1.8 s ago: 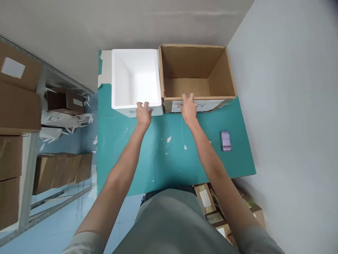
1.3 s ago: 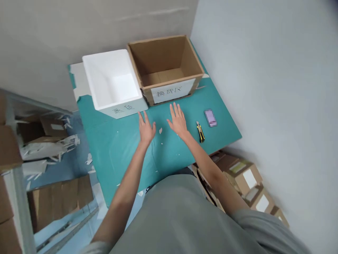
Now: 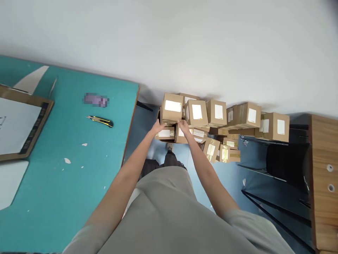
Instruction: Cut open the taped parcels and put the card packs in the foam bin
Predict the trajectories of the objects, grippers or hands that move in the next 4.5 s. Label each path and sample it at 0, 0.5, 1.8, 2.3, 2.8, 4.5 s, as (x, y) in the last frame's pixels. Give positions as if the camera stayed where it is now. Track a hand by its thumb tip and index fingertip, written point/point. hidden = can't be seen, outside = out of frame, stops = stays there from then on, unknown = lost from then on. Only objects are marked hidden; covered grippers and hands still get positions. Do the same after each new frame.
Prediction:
cardboard parcel with yellow tape and white labels: (172, 108) (167, 107) (69, 177) stops
taped cardboard parcel with wide white label: (196, 113) (196, 113) (196, 113) (195, 110) (179, 104) (75, 158)
left hand: (167, 123)/(163, 119) (161, 114)/(156, 110) (128, 149)/(127, 141) (190, 128)/(187, 121) (178, 126)/(173, 114) unknown
right hand: (177, 119)/(180, 118) (172, 114)/(177, 109) (162, 133)/(165, 132) unknown

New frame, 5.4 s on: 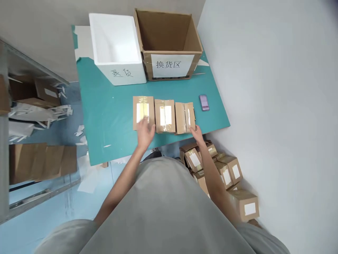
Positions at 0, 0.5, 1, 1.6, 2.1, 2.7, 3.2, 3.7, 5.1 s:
cardboard parcel with yellow tape and white labels: (144, 113) (133, 111) (137, 89) (135, 128) (141, 133) (147, 130) (144, 130) (146, 134) (145, 130)
taped cardboard parcel with wide white label: (165, 116) (154, 110) (156, 86) stops
taped cardboard parcel with narrow white strip: (185, 118) (172, 110) (174, 82) stops
left hand: (155, 126)/(149, 118) (130, 121)/(125, 117) (138, 99)/(131, 95) (118, 134)/(113, 128) (122, 144)/(124, 141) (126, 142)/(128, 140) (125, 138)/(123, 135) (128, 147)/(128, 142) (123, 135)/(123, 134)
right hand: (189, 127)/(191, 125) (171, 120)/(181, 117) (175, 89)/(185, 91) (150, 118)/(154, 112) (153, 135)/(154, 127) (164, 132)/(164, 131) (160, 131)/(160, 128) (161, 139)/(161, 136) (160, 127)/(161, 124)

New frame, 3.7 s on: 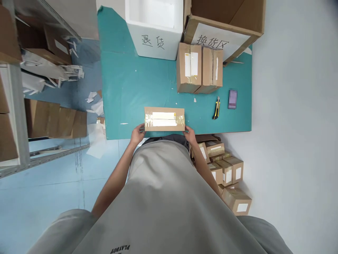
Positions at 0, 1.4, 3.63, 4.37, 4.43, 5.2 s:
cardboard parcel with yellow tape and white labels: (164, 119) (167, 116) (151, 116) (169, 107) (167, 111) (163, 117)
left hand: (147, 130)/(147, 124) (147, 118)/(147, 116) (132, 118)/(132, 119) (151, 123)/(150, 119) (151, 125)/(150, 121) (148, 115)/(141, 108)
right hand: (182, 130)/(181, 125) (188, 118)/(187, 115) (146, 137)/(142, 124) (186, 122)/(186, 121) (184, 125)/(185, 124) (186, 112)/(187, 111)

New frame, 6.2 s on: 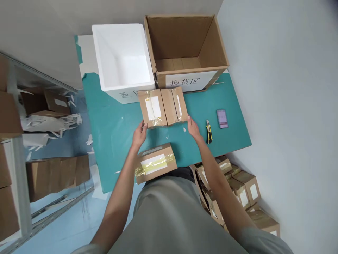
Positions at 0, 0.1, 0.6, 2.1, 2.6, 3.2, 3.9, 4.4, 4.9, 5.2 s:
cardboard parcel with yellow tape and white labels: (155, 163) (155, 163) (155, 164) (159, 164) (161, 164) (161, 163) (163, 161) (167, 162) (159, 163) (152, 163)
yellow and black utility knife: (209, 131) (209, 131) (203, 148) (157, 164) (158, 164) (157, 163) (178, 154) (193, 159) (183, 163) (177, 165)
left hand: (150, 127)/(148, 122) (144, 130)/(140, 125) (142, 167)/(131, 159) (147, 177)/(143, 162) (148, 176)/(145, 161) (149, 174)/(144, 160) (149, 170)/(143, 159) (151, 170)/(147, 159) (140, 169)/(139, 159) (134, 169)/(134, 161)
right hand: (189, 118)/(188, 115) (198, 123)/(200, 121) (195, 154)/(200, 148) (156, 175)/(153, 165) (160, 173)/(158, 166) (160, 173)/(156, 164) (187, 158)/(181, 154) (201, 166)/(196, 160) (180, 170)/(178, 165) (169, 174)/(169, 166)

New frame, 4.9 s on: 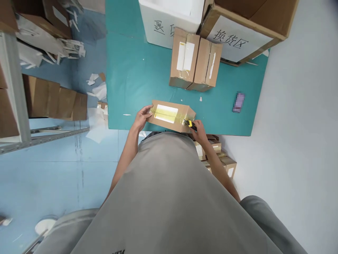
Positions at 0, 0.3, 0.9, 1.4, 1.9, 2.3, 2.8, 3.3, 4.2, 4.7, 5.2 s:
cardboard parcel with yellow tape and white labels: (172, 116) (166, 114) (164, 110) (166, 112) (167, 111) (167, 112) (167, 112) (168, 110) (168, 112) (148, 114) (178, 115)
yellow and black utility knife: (192, 125) (187, 123) (175, 115) (161, 123) (156, 122) (152, 127) (191, 118) (188, 117) (187, 128) (176, 112) hidden
left hand: (153, 115)/(152, 107) (146, 114)/(147, 107) (149, 103)/(151, 95) (155, 106)/(155, 102) (155, 105)/(155, 101) (154, 105)/(155, 102) (157, 104)/(157, 96) (180, 116)/(183, 112) (178, 118)/(183, 111) (140, 121)/(140, 109) (165, 119)/(164, 112)
right hand: (191, 128)/(189, 123) (183, 125)/(183, 120) (178, 121)/(178, 112) (157, 129)/(164, 118) (154, 127)/(159, 115) (154, 134)/(158, 121) (187, 124)/(196, 114) (188, 124)/(190, 112) (187, 137)/(193, 126) (176, 108)/(174, 112) unknown

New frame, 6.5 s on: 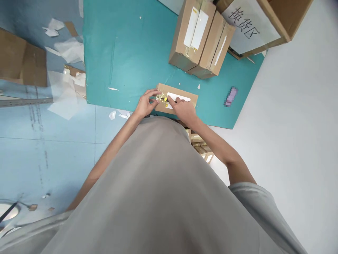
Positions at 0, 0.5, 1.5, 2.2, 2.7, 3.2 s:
cardboard parcel with yellow tape and white labels: (176, 100) (177, 101) (164, 101) (183, 107) stops
yellow and black utility knife: (167, 99) (195, 107) (191, 107) (208, 104) (174, 115) (170, 115)
left hand: (160, 100)/(161, 94) (162, 99)/(161, 93) (137, 91)/(137, 84) (171, 96)/(171, 92) stops
right hand: (176, 106)/(169, 97) (201, 112)/(195, 105) (189, 106)/(187, 108) (202, 108)/(200, 106) (170, 123)/(177, 111) (170, 124)/(175, 112)

